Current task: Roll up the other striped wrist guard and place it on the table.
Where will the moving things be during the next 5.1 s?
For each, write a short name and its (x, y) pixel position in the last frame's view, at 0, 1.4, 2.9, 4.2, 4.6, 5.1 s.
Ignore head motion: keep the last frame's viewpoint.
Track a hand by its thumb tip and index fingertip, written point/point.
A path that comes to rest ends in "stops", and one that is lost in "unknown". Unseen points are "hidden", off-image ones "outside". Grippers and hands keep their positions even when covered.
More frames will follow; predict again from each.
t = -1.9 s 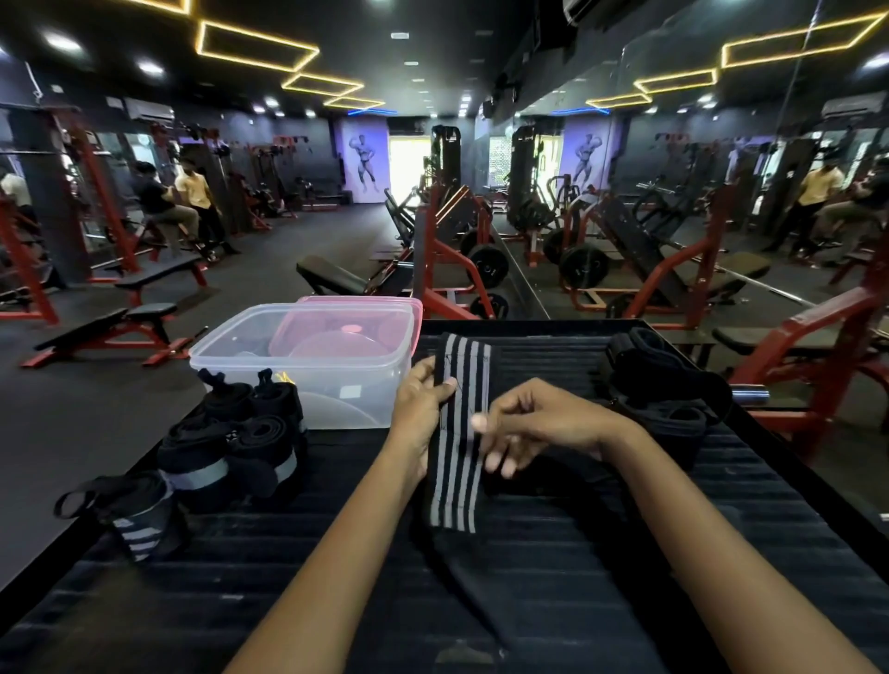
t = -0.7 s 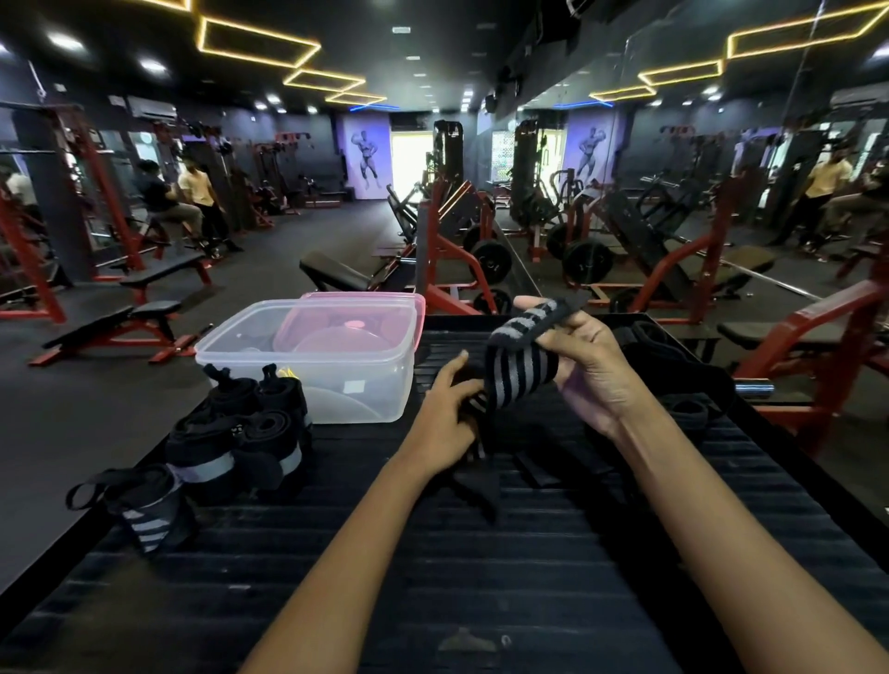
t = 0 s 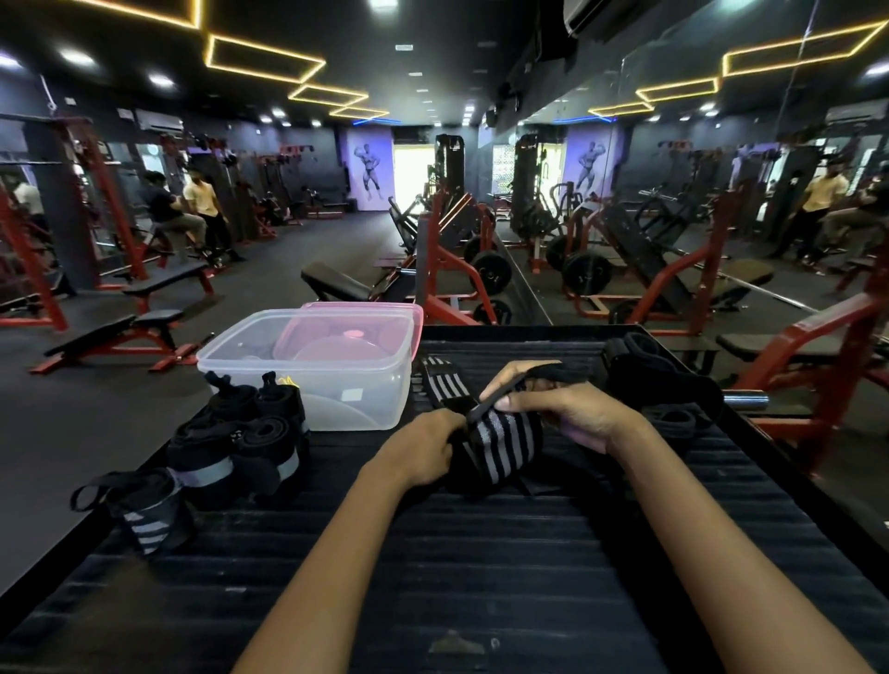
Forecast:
black wrist wrap with grey stripes: (493, 434) (500, 423) (501, 414) (497, 406) (501, 415) (494, 411)
left hand: (443, 435)/(462, 433) (489, 379)/(493, 368) (503, 428)/(504, 409) (479, 394)/(483, 381) (498, 410)/(494, 392) (488, 400)/(484, 391)
right hand: (500, 410)/(487, 401) (510, 459)/(496, 451) (508, 439)/(510, 412) (513, 428)/(517, 376) (515, 409)/(508, 390) (504, 426)/(527, 354)

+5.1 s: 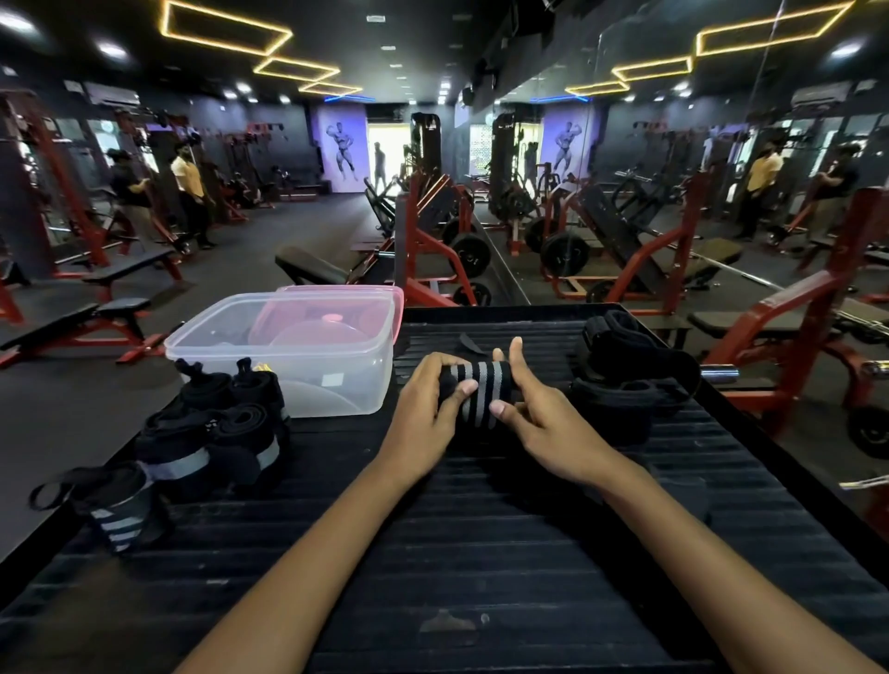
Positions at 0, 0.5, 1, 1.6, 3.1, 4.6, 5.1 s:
left hand: (472, 379)/(467, 371) (479, 382)/(474, 364) (469, 372)/(465, 357) (484, 397)/(475, 363) (486, 397)/(470, 354) (486, 383)/(471, 377) (487, 407)/(481, 355)
right hand: (488, 405)/(510, 332) (485, 391)/(487, 365) (480, 394)/(503, 335) (495, 384)/(495, 358) (491, 396)/(495, 360) (496, 397)/(491, 357) (499, 394)/(499, 356)

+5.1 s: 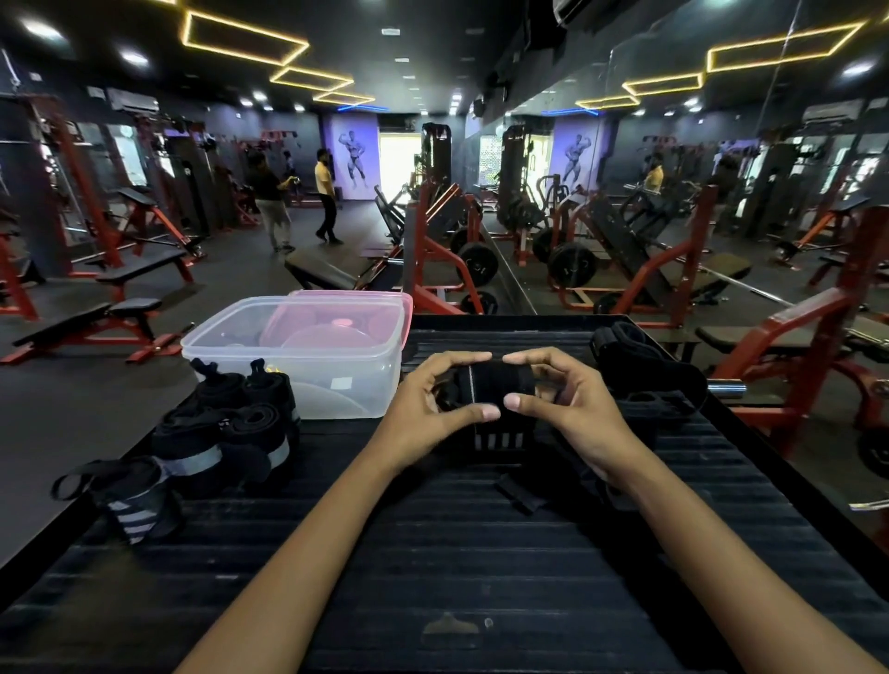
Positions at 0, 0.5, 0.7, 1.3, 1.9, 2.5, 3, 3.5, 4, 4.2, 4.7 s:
black wrist wrap with grey stripes: (495, 393) (501, 399) (492, 392) (497, 382) (488, 380) (490, 382) (491, 385) (486, 380) (471, 407) (458, 403) (433, 442)
left hand: (495, 413)/(490, 362) (504, 416)/(494, 357) (489, 394)/(477, 359) (496, 403)/(486, 354) (494, 399)/(479, 360) (487, 385)/(485, 355) (488, 389)/(491, 387) (476, 382)/(484, 399) (491, 434)/(481, 390) (478, 434)/(465, 394) (423, 483)/(420, 399)
right hand: (507, 401)/(507, 363) (502, 395)/(505, 362) (498, 409)/(498, 355) (501, 402)/(505, 361) (500, 402)/(507, 348) (504, 395)/(508, 363) (511, 389)/(516, 346) (505, 387)/(510, 339) (491, 395)/(490, 362) (477, 429)/(474, 376) (424, 481)/(423, 435)

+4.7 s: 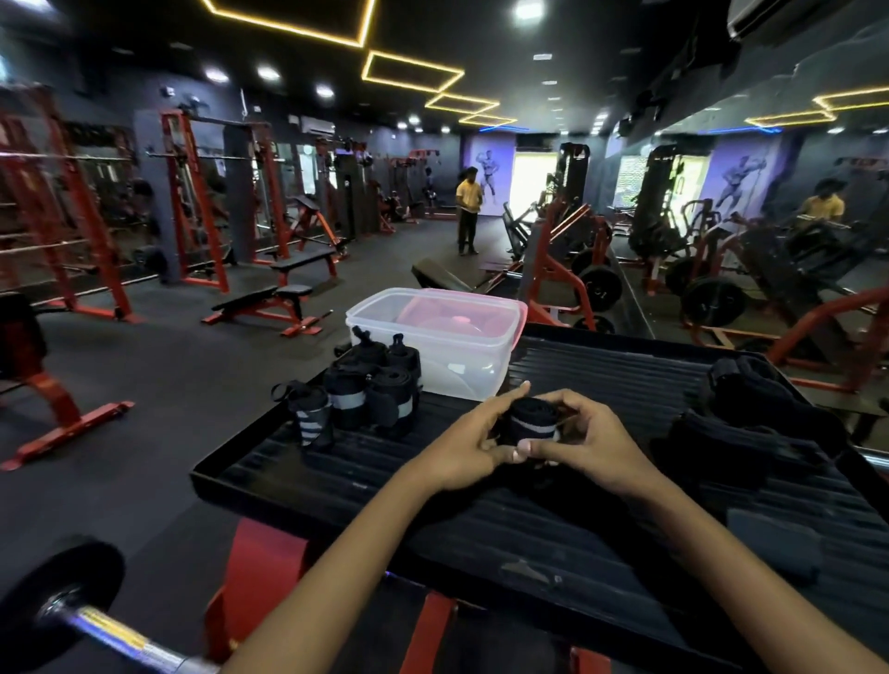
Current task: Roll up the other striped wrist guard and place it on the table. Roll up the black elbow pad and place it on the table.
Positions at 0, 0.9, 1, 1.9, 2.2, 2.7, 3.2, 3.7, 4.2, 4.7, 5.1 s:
black wrist wrap with grey stripes: (532, 424) (365, 414) (363, 406) (359, 407) (368, 408) (366, 412) stops
striped wrist wrap with thumb loop: (311, 417) (299, 408) (301, 402) (322, 403) (331, 402) (330, 408) stops
black elbow pad with logo: (764, 399) (764, 399) (764, 399) (764, 399) (764, 399) (764, 399) (764, 399) (750, 397) (637, 404) (593, 411) (622, 414)
left hand: (518, 455)/(526, 386) (302, 409)/(306, 372) (304, 408)/(299, 372) (324, 419)/(322, 381) (333, 417)/(330, 378) (375, 405)/(382, 373) (591, 388)/(594, 372) (592, 411)/(601, 391) (588, 402)/(587, 380) (555, 396)/(557, 373) (569, 410)/(569, 371)
right hand: (520, 451)/(525, 413) (328, 422)/(365, 405) (325, 416)/(363, 400) (320, 435)/(371, 392) (331, 436)/(378, 395) (378, 417)/(418, 380) (623, 376)/(643, 373) (730, 411)/(755, 387) (658, 372)/(635, 363) (655, 378)/(636, 355) (706, 366)/(713, 345)

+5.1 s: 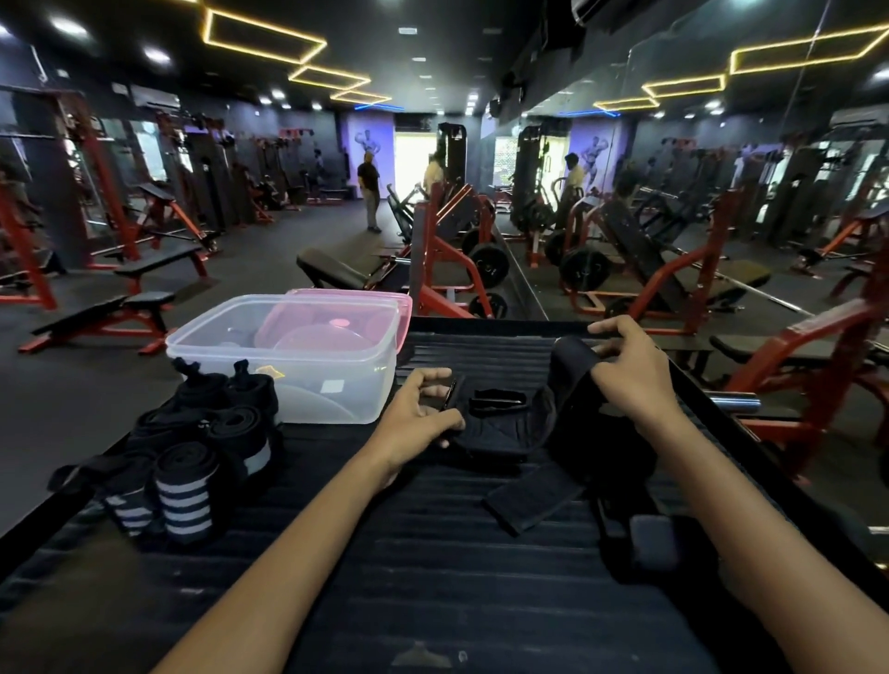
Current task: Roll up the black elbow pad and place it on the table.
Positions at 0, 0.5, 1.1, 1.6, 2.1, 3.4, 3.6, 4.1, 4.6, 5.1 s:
black elbow pad with logo: (517, 411) (532, 417) (527, 421) (483, 408) (455, 400) (470, 399) (457, 402) (443, 408) (455, 418) (482, 415)
left hand: (460, 424)/(455, 377) (474, 426)/(465, 383) (485, 422)/(472, 372) (473, 411)/(457, 354) (488, 434)/(475, 359) (450, 421)/(440, 367) (439, 417)/(428, 368) (424, 413)/(410, 376) (437, 432)/(420, 379) (455, 446)/(468, 397)
right hand: (590, 353)/(595, 329) (628, 323)/(640, 311) (599, 307)/(629, 257) (509, 394)/(482, 343) (481, 413)/(458, 341) (502, 355)/(506, 353) (509, 361)/(522, 353) (507, 382)/(508, 385) (510, 413)/(509, 409) (516, 392)/(497, 395)

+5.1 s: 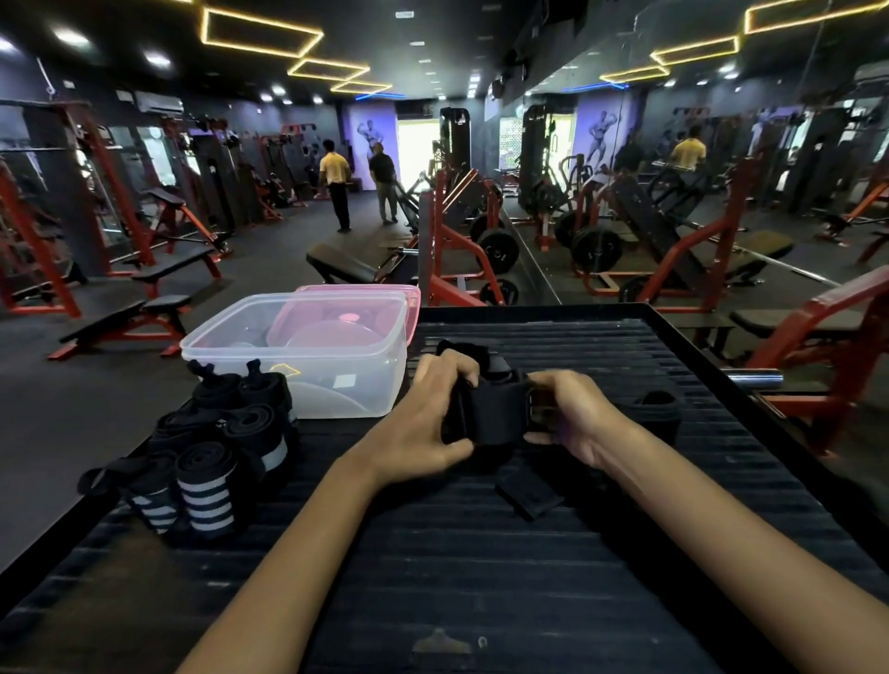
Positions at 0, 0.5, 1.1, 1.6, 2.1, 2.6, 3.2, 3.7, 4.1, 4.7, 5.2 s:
black elbow pad with logo: (493, 404) (505, 417) (491, 422) (492, 419) (478, 427) (444, 415) (348, 425) (349, 433) stops
black elbow pad with strap: (649, 420) (649, 420) (649, 420) (649, 420) (649, 420) (649, 420) (649, 420) (649, 420) (618, 432) (542, 366) (508, 407)
left hand: (468, 436)/(478, 387) (475, 436)/(484, 379) (478, 458)/(469, 380) (449, 445)/(467, 370) (438, 451)/(463, 398) (394, 464)/(397, 417) (323, 450)/(317, 403) (498, 424)/(504, 392) (527, 433)/(529, 408) (469, 365)/(504, 380) (483, 373)/(468, 357)
right hand: (527, 380)/(508, 384) (503, 367)/(512, 368) (503, 395)/(498, 376) (483, 420)/(500, 387) (471, 454)/(484, 409) (437, 442)/(455, 377) (337, 480)/(348, 389) (544, 406)/(556, 378) (576, 428)/(572, 365) (534, 383)/(542, 363) (518, 418)/(524, 406)

